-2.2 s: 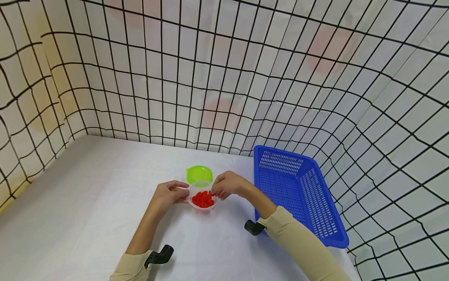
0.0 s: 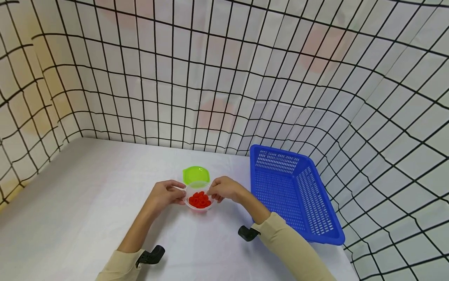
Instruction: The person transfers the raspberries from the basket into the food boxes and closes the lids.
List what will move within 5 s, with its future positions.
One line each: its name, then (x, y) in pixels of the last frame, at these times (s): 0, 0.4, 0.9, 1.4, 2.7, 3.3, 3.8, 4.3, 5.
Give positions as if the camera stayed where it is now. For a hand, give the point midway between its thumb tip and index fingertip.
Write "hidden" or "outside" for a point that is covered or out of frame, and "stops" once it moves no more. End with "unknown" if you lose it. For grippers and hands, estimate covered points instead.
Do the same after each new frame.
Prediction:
green plastic lid: (196, 176) (196, 176) (196, 176) (196, 176) (197, 174) (198, 170) (201, 162) (205, 170) (202, 190)
left hand: (189, 189) (190, 190) (182, 174) (184, 168) (186, 168) (186, 162) (189, 154) (194, 168) (193, 186)
right hand: (212, 193) (212, 192) (219, 174) (216, 173) (213, 169) (215, 164) (218, 160) (222, 169) (219, 190)

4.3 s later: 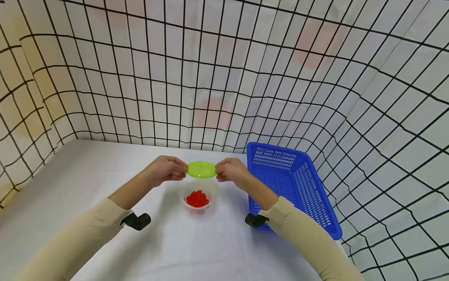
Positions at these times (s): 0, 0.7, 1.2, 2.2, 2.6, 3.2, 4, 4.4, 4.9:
green plastic lid: (201, 169) (199, 190) (198, 192) stops
left hand: (191, 168) (190, 186) (189, 189) (190, 189) stops
right hand: (218, 168) (216, 189) (215, 190) stops

